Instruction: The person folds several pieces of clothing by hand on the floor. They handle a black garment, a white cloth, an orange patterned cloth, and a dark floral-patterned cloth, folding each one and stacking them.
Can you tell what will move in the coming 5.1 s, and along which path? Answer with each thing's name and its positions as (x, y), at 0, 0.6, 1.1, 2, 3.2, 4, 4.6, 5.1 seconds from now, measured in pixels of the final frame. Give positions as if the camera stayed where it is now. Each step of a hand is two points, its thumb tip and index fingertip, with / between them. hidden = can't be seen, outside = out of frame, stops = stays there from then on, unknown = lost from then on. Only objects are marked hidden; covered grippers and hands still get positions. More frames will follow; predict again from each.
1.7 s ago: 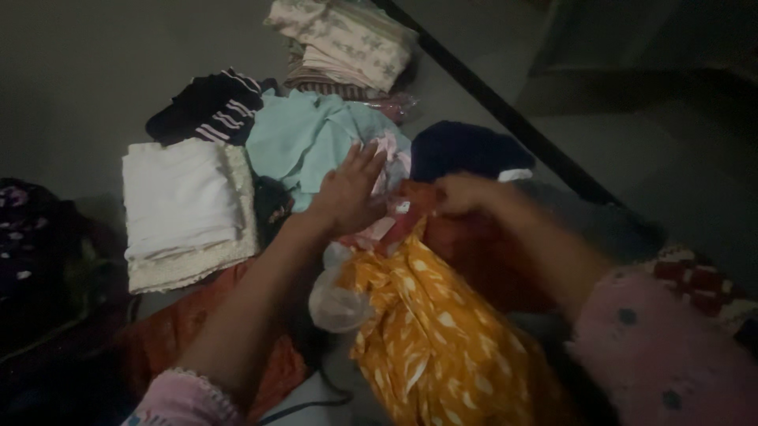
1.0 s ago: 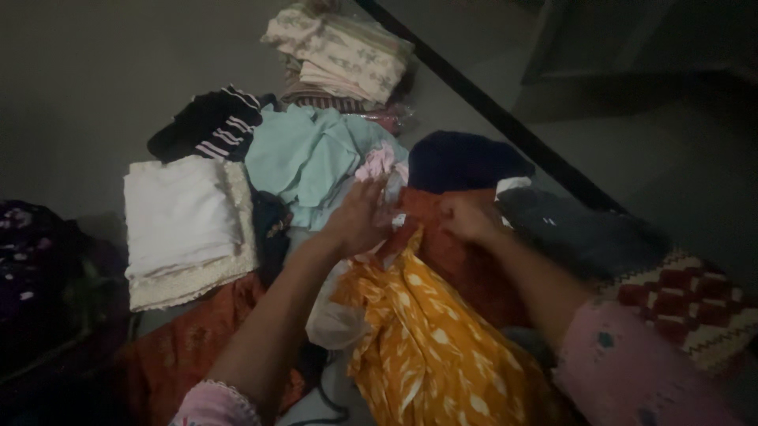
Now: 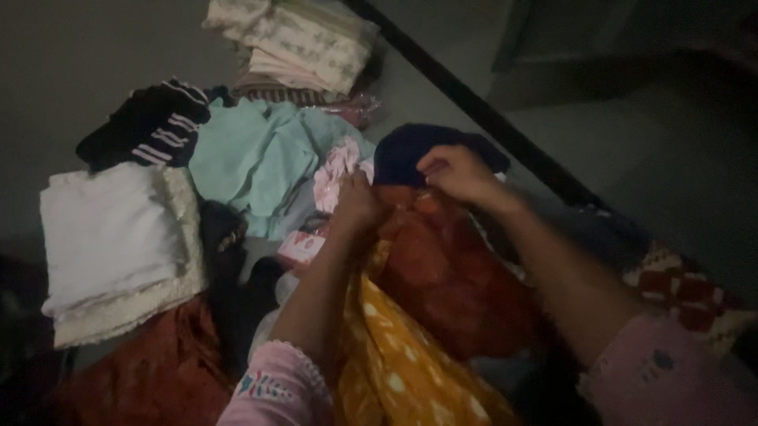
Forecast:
rust-orange garment with white trim: (448, 260) (452, 257) (439, 223) (390, 171) (122, 87) (242, 21) (357, 182) (353, 178)
left hand: (396, 202)/(357, 165) (398, 188)/(402, 178) (368, 138)/(372, 123) (266, 57)/(266, 17) (77, 106)/(119, 93) (260, 95)/outside (226, 233)/(205, 232) (227, 217)/(216, 220)
right hand: (432, 179)/(423, 171) (428, 213)/(424, 192) (460, 195)/(448, 161) (403, 192)/(405, 123) (47, 25)/outside (202, 17)/(223, 19) (481, 139)/(492, 143) (382, 240)/(365, 192)

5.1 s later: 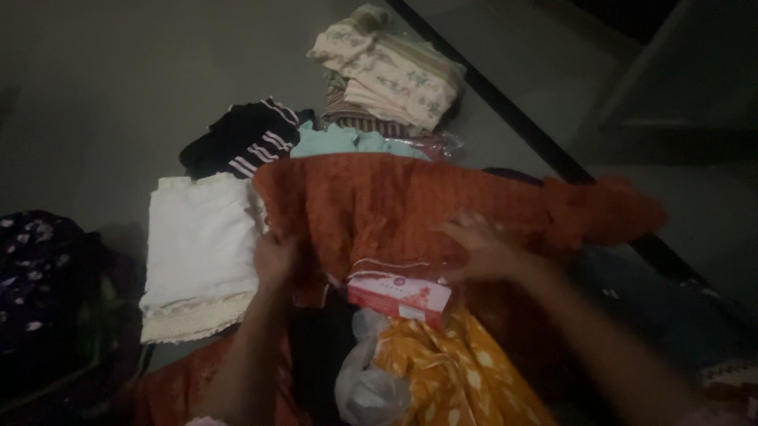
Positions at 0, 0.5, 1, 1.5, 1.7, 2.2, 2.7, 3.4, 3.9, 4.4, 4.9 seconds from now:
rust-orange garment with white trim: (426, 213) (377, 227) (359, 330) (385, 306) (427, 302) (443, 308) (448, 292) (437, 282) (355, 239) (296, 285) (398, 301)
left hand: (297, 235)/(284, 236) (213, 219)/(215, 194) (143, 319)/(165, 296) (179, 286)/(163, 244) (318, 237)/(314, 222) (379, 297)/(375, 303) (327, 306)/(330, 317) (313, 275)/(308, 240) (188, 210)/(189, 169) (48, 249)/(51, 206) (274, 242)/(266, 231)
right hand: (451, 282)/(438, 229) (455, 256)/(459, 256) (447, 383)/(434, 375) (314, 394)/(314, 317) outside/(356, 372) (461, 307)/(442, 289) (455, 274)/(447, 239) (458, 253)/(450, 225) (548, 281)/(535, 256) (599, 349)/(585, 320) (429, 259)/(422, 234)

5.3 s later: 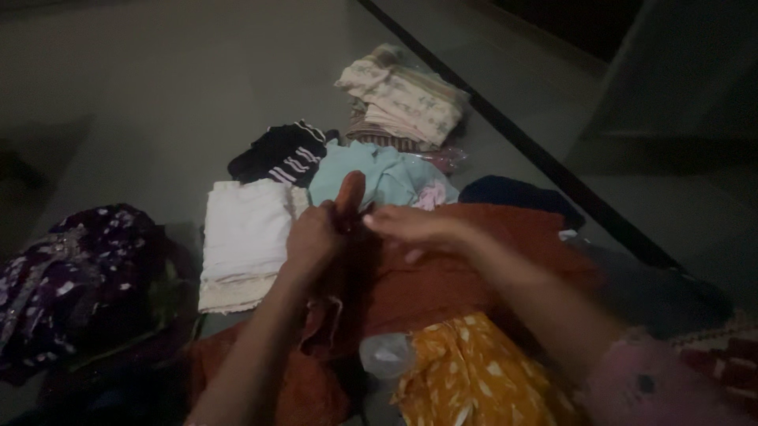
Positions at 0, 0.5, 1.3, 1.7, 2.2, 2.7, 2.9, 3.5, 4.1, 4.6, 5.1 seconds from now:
rust-orange garment with white trim: (432, 278) (436, 282) (453, 265) (454, 262) (403, 245) (375, 252) (374, 255) (369, 255) (254, 282) (227, 318) (240, 315)
left hand: (347, 227)/(336, 219) (349, 245)/(354, 242) (337, 263)/(345, 278) (347, 268)/(349, 272) (326, 217)/(316, 193) (287, 228)/(279, 213) (286, 227)/(277, 213) (284, 226)/(267, 207) (137, 291)/(101, 264) (174, 323)/(145, 300) (186, 324)/(175, 309)
right hand: (368, 221)/(375, 219) (387, 248)/(403, 219) (372, 308)/(374, 261) (366, 289)/(375, 251) (405, 233)/(400, 213) (472, 243)/(492, 235) (483, 245)/(481, 249) (482, 250)/(481, 233) (375, 226)/(370, 198) (255, 337)/(248, 279) (301, 340)/(284, 305)

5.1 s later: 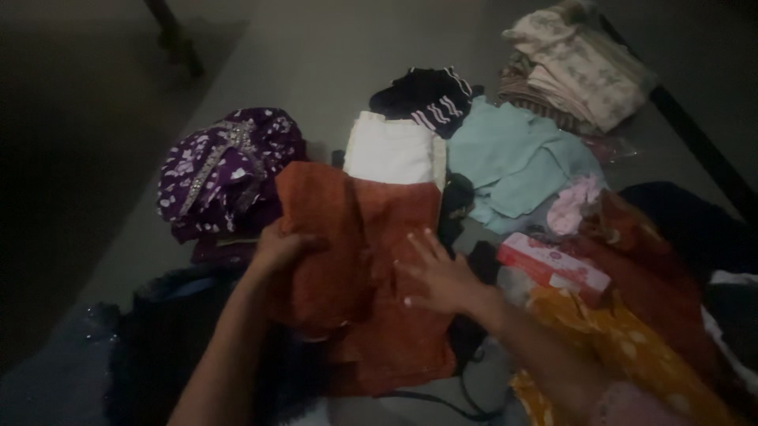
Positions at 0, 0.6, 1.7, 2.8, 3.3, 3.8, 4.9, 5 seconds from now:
rust-orange garment with white trim: (361, 251) (366, 249) (377, 230) (381, 312) stops
left hand: (320, 243)/(310, 226) (311, 231)/(309, 207) (414, 260)/(396, 226) (374, 379)/(373, 284) (374, 376)/(374, 281) (384, 350)/(377, 259) (469, 262)/(484, 176) (495, 255)/(517, 162)
right hand: (407, 294)/(401, 255) (419, 244)/(418, 227) (406, 224)/(399, 222) (385, 370)/(384, 280) (395, 376)/(383, 285) (392, 342)/(388, 266) (495, 242)/(480, 193) (530, 226)/(511, 172)

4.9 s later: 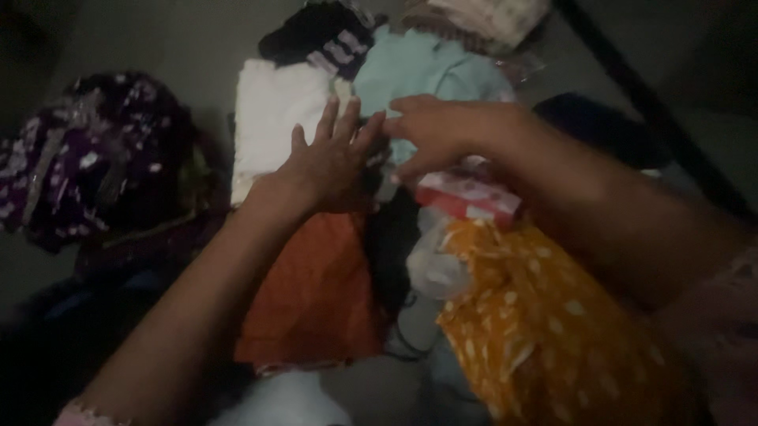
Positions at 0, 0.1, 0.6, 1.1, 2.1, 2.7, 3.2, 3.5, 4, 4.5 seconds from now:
orange patterned cloth with olive border: (557, 231) (557, 231) (557, 231) (567, 229) (601, 113) (599, 145) (554, 153) (574, 158) (618, 109) (618, 60)
left hand: (376, 208)/(377, 110) (399, 196)/(406, 88) (454, 135)/(442, 87) (425, 187)/(418, 148) (484, 15)/outside outside (427, 32)/(426, 23) outside outside outside
right hand: (402, 181)/(381, 129) (430, 158)/(405, 100) (506, 105)/(484, 85) (516, 186)/(517, 142) (623, 4)/outside (537, 71)/(518, 49) (507, 82)/(507, 51) (503, 58)/(497, 36) (536, 30)/outside outside

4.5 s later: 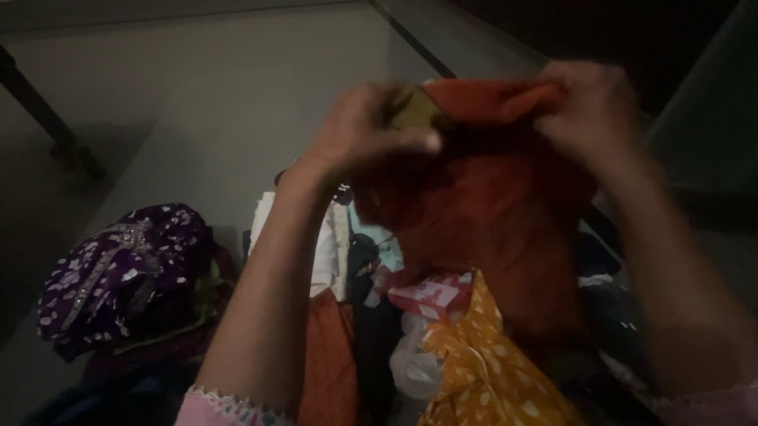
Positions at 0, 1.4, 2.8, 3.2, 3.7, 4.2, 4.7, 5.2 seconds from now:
orange patterned cloth with olive border: (486, 201) (421, 140) (386, 182) (409, 222) (447, 214) (464, 226) (418, 203) (431, 233)
left hand: (429, 148)/(414, 96) (315, 53)/(301, 40) (335, 87)/(346, 94) (327, 92)/(343, 96) (295, 102)/(360, 124) (374, 155)/(377, 156) (346, 120)/(325, 94) (368, 179)/(332, 129)
right hand: (545, 118)/(542, 100) (539, 82)/(550, 38) (489, 145)/(466, 142) (466, 173)/(449, 173) (492, 113)/(471, 109) (516, 97)/(520, 79) (495, 131)/(505, 96) (493, 183)/(511, 116)

